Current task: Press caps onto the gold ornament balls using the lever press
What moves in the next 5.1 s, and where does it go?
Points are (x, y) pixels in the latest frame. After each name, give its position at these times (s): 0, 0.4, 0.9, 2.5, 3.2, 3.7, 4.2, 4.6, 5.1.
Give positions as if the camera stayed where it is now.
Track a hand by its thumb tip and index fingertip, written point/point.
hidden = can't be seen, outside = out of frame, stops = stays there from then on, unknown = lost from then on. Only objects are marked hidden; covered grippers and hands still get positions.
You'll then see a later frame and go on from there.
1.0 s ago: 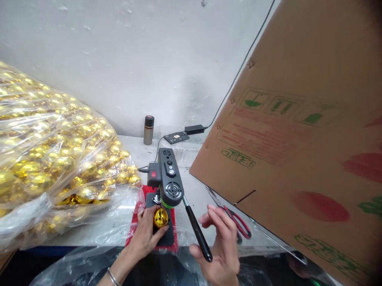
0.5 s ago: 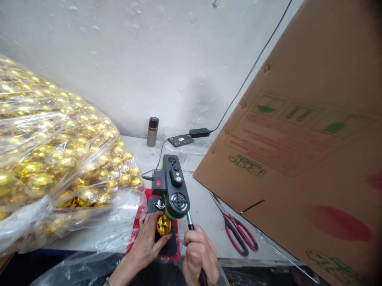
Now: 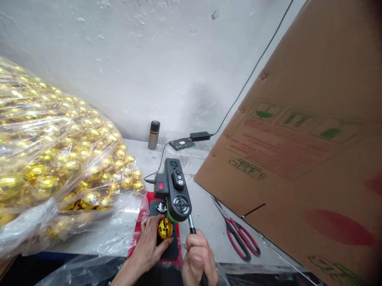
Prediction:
black press lever handle: (197, 253) (196, 253) (196, 252) (206, 250) (206, 250) (206, 251) (201, 251) (197, 251) (197, 251)
gold ornament ball: hidden hidden hidden hidden (160, 222) (162, 229) (164, 230) stops

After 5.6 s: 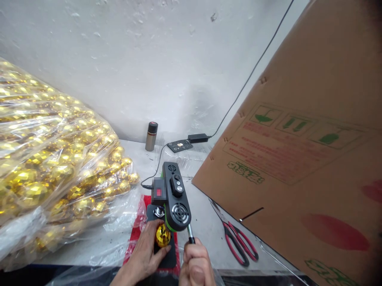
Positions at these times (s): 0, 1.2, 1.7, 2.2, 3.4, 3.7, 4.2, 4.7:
black press lever handle: (196, 262) hidden hidden (204, 258) (208, 261) (205, 261) (196, 261) (196, 261)
left hand: (165, 244)/(163, 226) (135, 249)/(141, 231) (131, 191)/(128, 184) unknown

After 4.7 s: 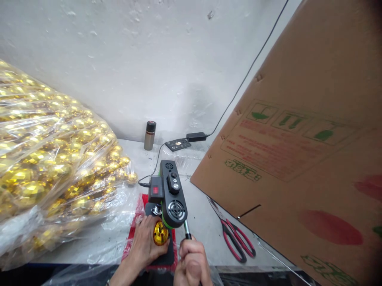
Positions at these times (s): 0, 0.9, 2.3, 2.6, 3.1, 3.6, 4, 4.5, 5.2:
black press lever handle: (192, 257) (188, 259) (199, 255) (204, 247) (201, 252) (201, 254) (201, 254) (202, 254) (193, 259)
gold ornament ball: hidden hidden (121, 215) (136, 241) (158, 237) (156, 234) (150, 230) (161, 236) (160, 234)
left hand: (160, 237)/(159, 227) (162, 235)/(158, 226) (127, 200)/(126, 199) (136, 223)/(137, 218) (157, 235)/(152, 217) (155, 232)/(150, 215) (148, 222)/(147, 212) (159, 235)/(157, 218) (160, 238)/(159, 221)
right hand: (196, 258)/(177, 268) (187, 258)/(173, 266) (195, 237)/(181, 260) (196, 226)/(185, 249) (193, 233)/(182, 251) (194, 235)/(182, 253) (194, 234)/(181, 251) (193, 236)/(181, 253) (191, 253)/(176, 266)

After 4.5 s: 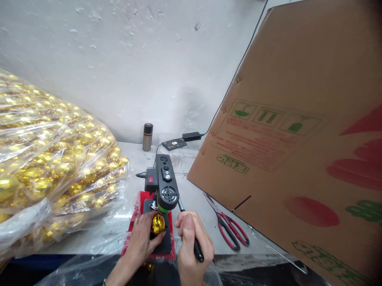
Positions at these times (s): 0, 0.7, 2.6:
black press lever handle: (190, 232) (185, 240) (186, 233)
gold ornament ball: (158, 224) (157, 224) (137, 268)
left hand: (158, 229)/(155, 214) (159, 232)/(158, 217) (122, 219)/(128, 210)
right hand: (183, 218)/(173, 233) (183, 235)/(170, 248) (183, 223)/(171, 243)

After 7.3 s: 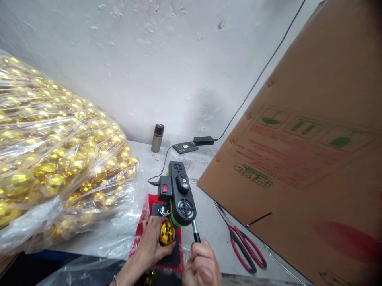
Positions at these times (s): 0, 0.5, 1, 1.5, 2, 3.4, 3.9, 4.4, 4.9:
black press lever handle: (201, 260) (196, 260) (215, 255) (208, 259) (207, 257) (215, 256) (213, 258) (202, 259) (202, 260)
gold ornament ball: (167, 233) (166, 233) (164, 242) outside hidden hidden hidden hidden hidden
left hand: (166, 243)/(167, 225) (167, 240)/(166, 222) (162, 256)/(161, 225) unknown
right hand: (207, 267)/(185, 269) (197, 262)/(181, 270) (211, 234)/(200, 258) (207, 243)/(194, 267) (206, 245)/(195, 268) (206, 238)/(197, 262) (210, 244)/(198, 268) (207, 261)/(185, 271) (205, 264)/(184, 272)

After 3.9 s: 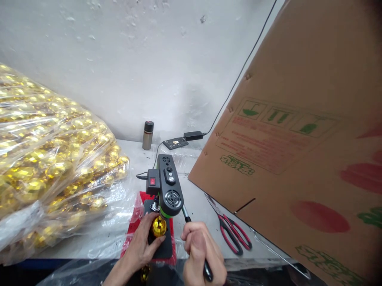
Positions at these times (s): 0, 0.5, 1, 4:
black press lever handle: (197, 245) (189, 247) (189, 248) hidden
left hand: (159, 235)/(157, 216) (158, 237)/(156, 217) (158, 237)/(156, 217) (120, 199)/(118, 198)
right hand: (195, 232)/(184, 256) (193, 248)/(173, 260) (191, 251)/(173, 262) unknown

